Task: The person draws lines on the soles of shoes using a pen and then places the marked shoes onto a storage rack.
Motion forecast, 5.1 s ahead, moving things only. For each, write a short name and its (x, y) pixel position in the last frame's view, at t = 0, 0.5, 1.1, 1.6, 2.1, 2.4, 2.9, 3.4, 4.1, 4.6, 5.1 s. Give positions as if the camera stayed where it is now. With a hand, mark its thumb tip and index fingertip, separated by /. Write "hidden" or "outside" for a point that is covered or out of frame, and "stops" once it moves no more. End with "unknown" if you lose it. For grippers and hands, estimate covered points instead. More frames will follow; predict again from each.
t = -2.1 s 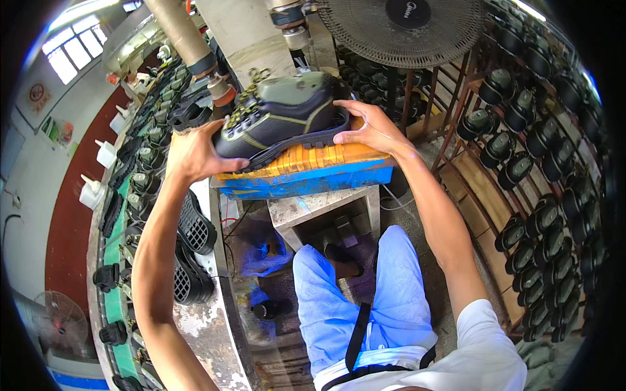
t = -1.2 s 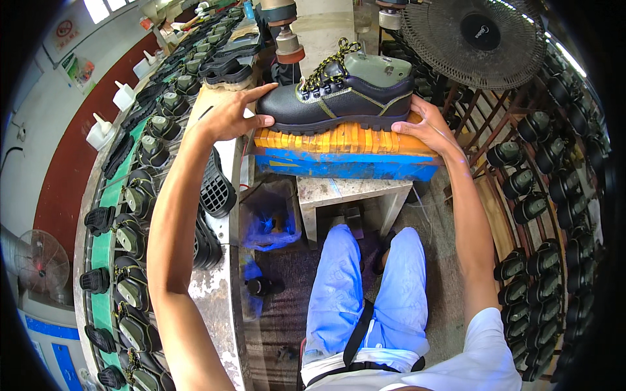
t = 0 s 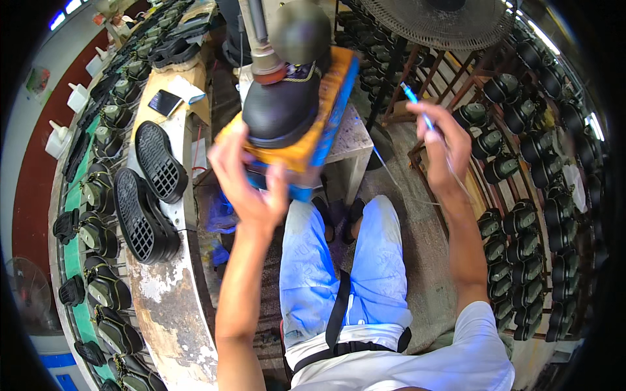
black safety shoe on green last: (284, 93) (331, 71) (269, 94) (284, 64) (290, 76) (300, 60) (309, 59) (300, 58) (307, 47) (473, 169) (506, 201)
tethered marking pen: (419, 108) (377, 129) (291, 140) (343, 92) (328, 122) (303, 102) (377, 95) (396, 133) hidden hidden hidden
orange and blue turntable block: (298, 137) (314, 120) (293, 133) (289, 116) (303, 126) (305, 115) (305, 115) (303, 111) (299, 115) stops
black rubber sole: (289, 135) (321, 105) (283, 126) (287, 90) (299, 113) (311, 88) (313, 89) (304, 87) (305, 83) (303, 75) (303, 75)
left hand: (286, 157)/(248, 124) (418, 173)/(419, 147) (253, 178)/(244, 165) (237, 126)/(197, 115) (270, 169)/(271, 161) (199, 137)/(207, 125) (200, 112)/(207, 105) (223, 151)/(219, 136) (306, 72)/(260, 27) (458, 188)/(478, 187) (409, 122)/(411, 107)
right hand: (425, 127)/(407, 106) (387, 150)/(376, 132) (303, 143)/(287, 134) (350, 102)/(340, 89) (340, 134)/(329, 121) (311, 110)/(299, 99) (384, 103)/(374, 90) (397, 118)/(381, 96) (328, 87)/(340, 61) (440, 236)/(430, 191) (500, 212)/(487, 206)

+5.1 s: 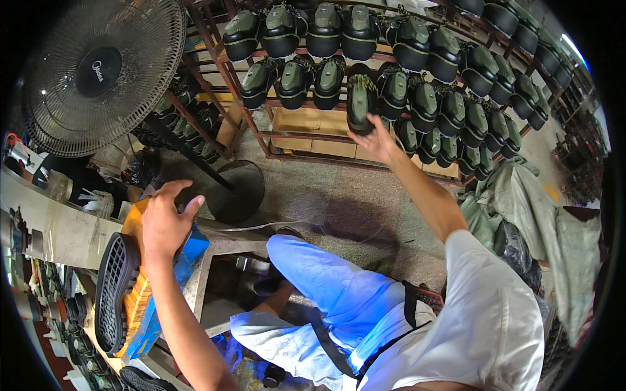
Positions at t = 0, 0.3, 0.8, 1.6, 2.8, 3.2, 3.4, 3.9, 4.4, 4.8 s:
black safety shoe on green last: (361, 101) (359, 87) stops
black safety shoe on green last: (424, 105) (424, 105) (428, 130) (89, 320) (101, 280) (100, 276) (100, 281) (103, 280) (122, 341) (113, 273)
tethered marking pen: hidden hidden hidden hidden hidden hidden hidden hidden (161, 284) (158, 301)
orange and blue turntable block: (156, 279) (156, 279) (156, 279) (156, 279) (156, 279) (156, 279) (156, 279) (156, 279) (176, 298) (167, 264)
black rubber sole: (115, 291) (115, 291) (115, 291) (112, 280) (121, 299) (120, 297) (120, 300) (121, 297) (155, 349) (138, 302)
left hand: (195, 202)/(184, 187) (192, 201)/(182, 188) (186, 194)/(181, 184) (129, 369)/(90, 372) (114, 336)/(85, 312) (109, 328)/(86, 307) (108, 335)/(87, 314) (111, 335)/(89, 314) (198, 338)/(170, 343) (238, 245)/(212, 226)
right hand: (369, 113)/(356, 120) (404, 124)/(385, 138) (435, 153)/(421, 151) (131, 260)/(114, 223) (137, 247)/(117, 220) (133, 247)/(114, 217) (123, 245)/(114, 224) (125, 243)/(115, 222) (181, 291)/(157, 288) (175, 302)/(158, 301)

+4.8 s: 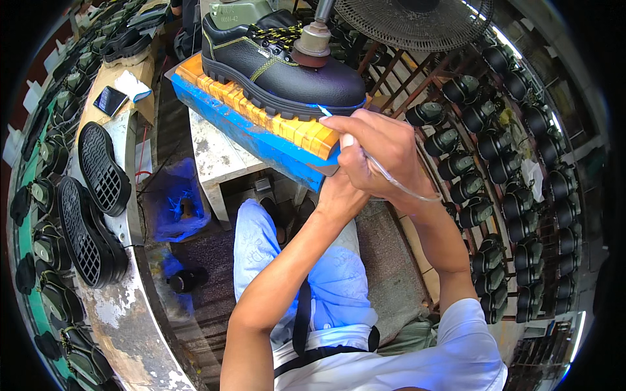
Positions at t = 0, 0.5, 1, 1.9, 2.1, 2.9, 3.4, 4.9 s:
black safety shoe on green last: (284, 61) (241, 92) (247, 55) (263, 51) (267, 53) (301, 42) (330, 47) (494, 239)
tethered marking pen: (337, 127) (284, 147) (296, 87) (270, 92) (311, 87) (363, 101) hidden hidden
orange and blue turntable block: (259, 115) (247, 141) (244, 115) (262, 112) (258, 113) stops
black rubber sole: (269, 100) (240, 139) (240, 83) (273, 83) (266, 85) (254, 89) (211, 79) (209, 62)
left hand: (376, 176)/(382, 148) (252, 189)/(243, 176) (187, 122)/(147, 106) (153, 119)/(155, 110) (151, 118)/(155, 107) (195, 169)/(190, 150) (249, 63)/(240, 22) (357, 115)/(359, 105)
right hand: (351, 146)/(340, 127) (304, 152)/(283, 145) (303, 98)/(293, 84) (275, 103)/(265, 86) (315, 98)/(306, 82) (347, 119)/(337, 95) (273, 88)/(288, 64) (472, 289)/(455, 278)

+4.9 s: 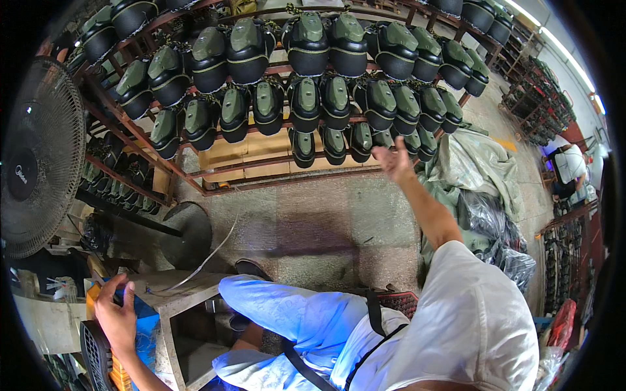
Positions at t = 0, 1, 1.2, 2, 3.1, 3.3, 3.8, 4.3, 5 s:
black safety shoe on green last: (406, 108) (276, 298) (187, 382) (85, 356) (87, 362) (89, 364) (90, 362) (101, 375) (103, 292)
tethered marking pen: hidden (316, 267) (145, 331) hidden hidden hidden hidden (101, 305) (137, 380)
orange and blue turntable block: (127, 337) (127, 337) (127, 337) (127, 337) (127, 337) (127, 337) (127, 337) (139, 350) (148, 332)
black rubber sole: (96, 357) (96, 357) (96, 357) (116, 340) (115, 339) (115, 343) (116, 342) (124, 348) (129, 340)
left hand: (127, 290)/(120, 282) (217, 332)/(200, 304) outside outside/(83, 389) unknown
right hand: (391, 132)/(369, 146) (338, 302)/(306, 280) (175, 356)/(152, 333) (107, 339)/(83, 319) (104, 334)/(81, 315) (103, 336)/(80, 315) (94, 333)/(80, 315) (104, 315)/(90, 304) (146, 378)/(135, 384)

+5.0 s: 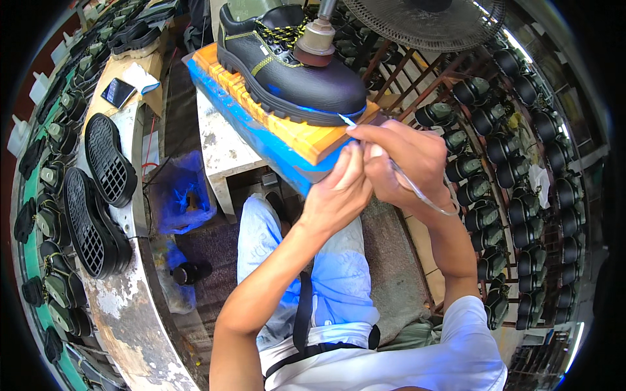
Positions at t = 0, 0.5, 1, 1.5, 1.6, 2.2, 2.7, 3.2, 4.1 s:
black safety shoe on green last: (291, 66) (234, 61) (250, 45) (261, 50) (264, 45) (278, 51) (259, 47) (242, 32) (421, 301)
tethered marking pen: (362, 135) (237, 113) (320, 92) (268, 108) (261, 96) (355, 93) (366, 94) hidden hidden
orange and blue turntable block: (269, 122) (246, 115) (250, 106) (255, 112) (262, 105) (265, 109) (262, 101) (281, 95) (281, 95)
black rubber sole: (274, 103) (239, 91) (247, 76) (272, 83) (273, 76) (275, 83) (267, 82) (228, 71) hidden
left hand: (362, 178)/(370, 152) (187, 150)/(166, 137) (177, 106)/(144, 84) (174, 151)/(177, 136) (158, 136)/(165, 121) (154, 100)/(161, 92) (194, 169)/(184, 147) (219, 54)/(216, 17) (411, 143)/(431, 127)
right hand: (370, 150)/(357, 131) (248, 119)/(236, 108) (325, 102)/(316, 87) (276, 117)/(263, 103) (270, 104)/(257, 91) (359, 100)/(352, 87) (348, 114)/(335, 96) (264, 76)/(285, 41) (402, 324)/(402, 314)

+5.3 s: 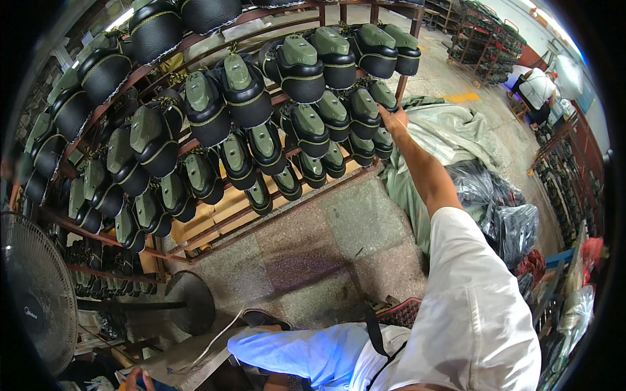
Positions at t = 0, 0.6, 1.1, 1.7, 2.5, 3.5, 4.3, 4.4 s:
black safety shoe on green last: (383, 97) (370, 252) hidden hidden hidden hidden outside outside
tethered marking pen: hidden hidden outside hidden hidden (112, 387) outside outside
orange and blue turntable block: (142, 383) (142, 383) (142, 383) (142, 383) (142, 383) outside (177, 380) (178, 381)
left hand: (147, 370)/(143, 369) (192, 368)/(177, 356) unknown
right hand: (375, 105)/(392, 109) (390, 256)/(397, 248) outside outside outside outside/(101, 379) outside outside

